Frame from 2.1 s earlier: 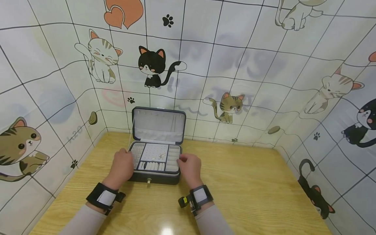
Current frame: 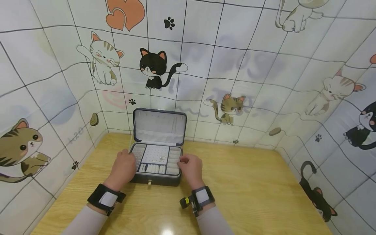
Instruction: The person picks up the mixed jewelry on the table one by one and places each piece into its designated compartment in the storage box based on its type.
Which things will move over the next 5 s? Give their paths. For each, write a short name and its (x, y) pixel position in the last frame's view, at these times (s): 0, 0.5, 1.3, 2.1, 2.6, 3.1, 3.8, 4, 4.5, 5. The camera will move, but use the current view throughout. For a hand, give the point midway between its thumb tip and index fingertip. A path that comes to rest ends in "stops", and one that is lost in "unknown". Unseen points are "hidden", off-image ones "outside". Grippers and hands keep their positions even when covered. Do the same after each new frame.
dark blue jewelry box with hinged lid: (157, 147) (157, 147) (157, 147) (156, 148) (155, 149) (155, 153) (153, 159) stops
left hand: (133, 162) (132, 159) (132, 128) (135, 114) (136, 122) (133, 132) (131, 145) (131, 147) (131, 154) (131, 161)
right hand: (180, 160) (181, 160) (191, 130) (185, 123) (185, 128) (183, 134) (182, 146) (181, 151) (180, 160) (179, 169)

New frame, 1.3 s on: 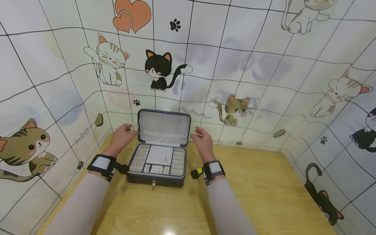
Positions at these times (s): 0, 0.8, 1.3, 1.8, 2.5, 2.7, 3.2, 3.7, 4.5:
dark blue jewelry box with hinged lid: (160, 148) (161, 148) (160, 150) (159, 154) (157, 160) stops
left hand: (136, 129) (140, 114) (141, 122) (138, 133) (136, 145) (136, 148) (136, 154) (136, 161) (136, 165)
right hand: (195, 131) (189, 124) (189, 129) (188, 135) (187, 147) (185, 152) (184, 161) (184, 170) (183, 174)

